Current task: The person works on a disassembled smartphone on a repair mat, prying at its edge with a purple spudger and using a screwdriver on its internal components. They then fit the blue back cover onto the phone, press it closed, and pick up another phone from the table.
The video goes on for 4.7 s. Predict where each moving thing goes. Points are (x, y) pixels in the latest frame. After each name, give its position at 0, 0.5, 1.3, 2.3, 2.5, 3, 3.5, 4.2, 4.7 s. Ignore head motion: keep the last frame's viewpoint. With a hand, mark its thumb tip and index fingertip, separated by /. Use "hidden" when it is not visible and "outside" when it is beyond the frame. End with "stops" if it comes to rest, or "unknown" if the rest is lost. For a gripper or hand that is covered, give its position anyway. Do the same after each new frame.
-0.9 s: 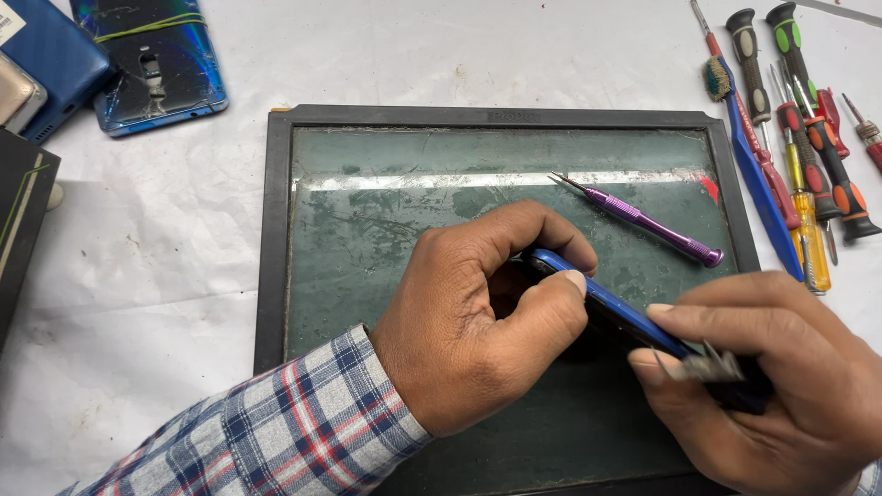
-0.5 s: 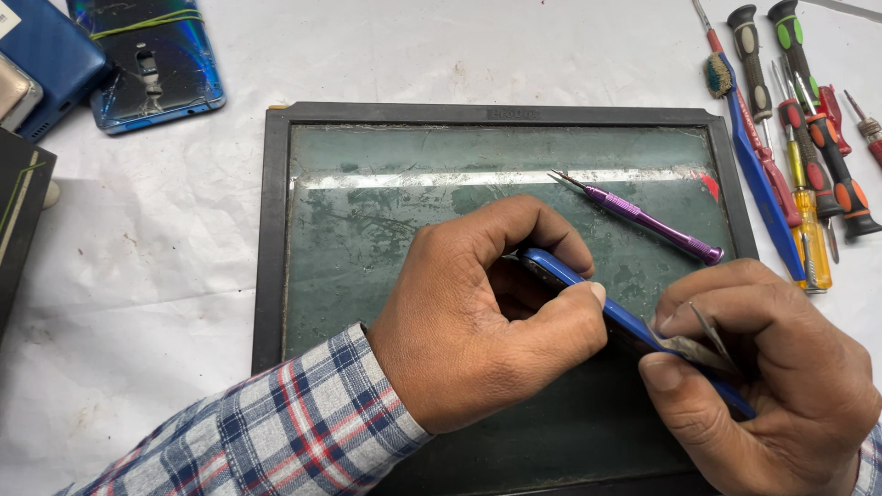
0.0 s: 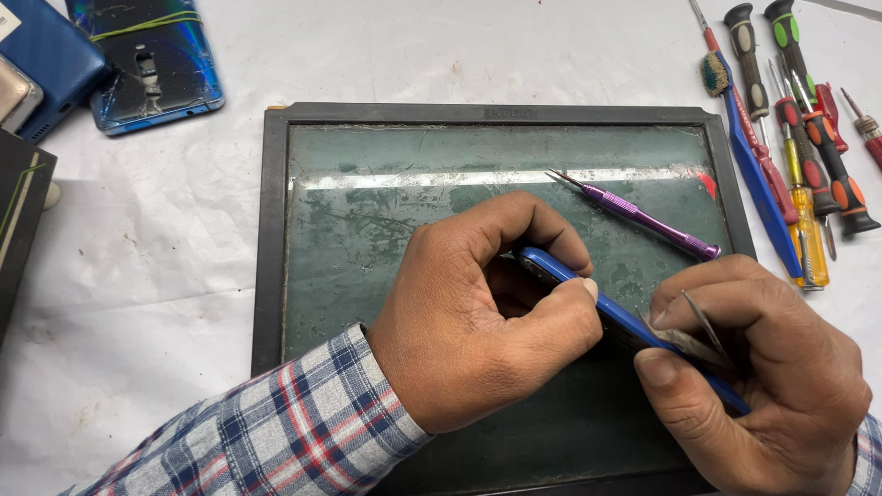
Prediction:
blue-edged smartphone with black screen: (628, 328) (630, 300) (611, 289) (609, 287) (606, 287) (593, 289) (577, 278) (585, 273) (562, 267)
curved metal tweezers: (711, 347) (705, 314) (709, 148) (674, 166) (674, 182) stops
left hand: (584, 302)/(575, 280) (570, 274)/(570, 230) (519, 228)/(551, 203) (506, 225)/(542, 205) (514, 231)/(546, 211) (528, 236)/(532, 219) (453, 190)/(441, 171) (538, 265)/(528, 241) (500, 207)/(495, 204)
right hand: (647, 348)/(674, 317) (663, 336)/(667, 287) (703, 155)/(712, 157) (667, 169)/(686, 152) (657, 215)/(663, 187) (594, 316)/(599, 262) (580, 303)/(585, 262) (605, 301)/(619, 258) (586, 336)/(615, 225)

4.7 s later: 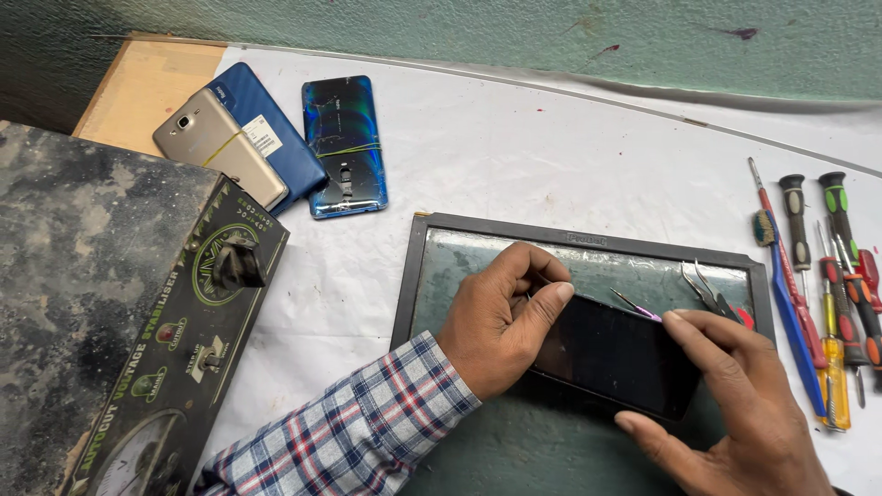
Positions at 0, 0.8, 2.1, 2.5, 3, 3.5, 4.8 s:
blue-edged smartphone with black screen: (613, 355) (617, 252) (593, 173) stops
gold Samsung phone with rubber band: (220, 149) (220, 149) (220, 149) (220, 149) (206, 142) (212, 141) (609, 207)
left hand: (565, 288)/(561, 283) (509, 276)/(497, 239) (563, 292)/(546, 285) (571, 312)/(550, 303) (575, 322)/(554, 310) (575, 327)/(551, 315) (526, 256)/(528, 241)
right hand: (632, 421)/(673, 321) (631, 316)/(658, 220) (378, 169)/(401, 121) (219, 183)/(264, 137) (241, 177)/(244, 139) (220, 191)/(261, 152) (652, 249)/(655, 250)

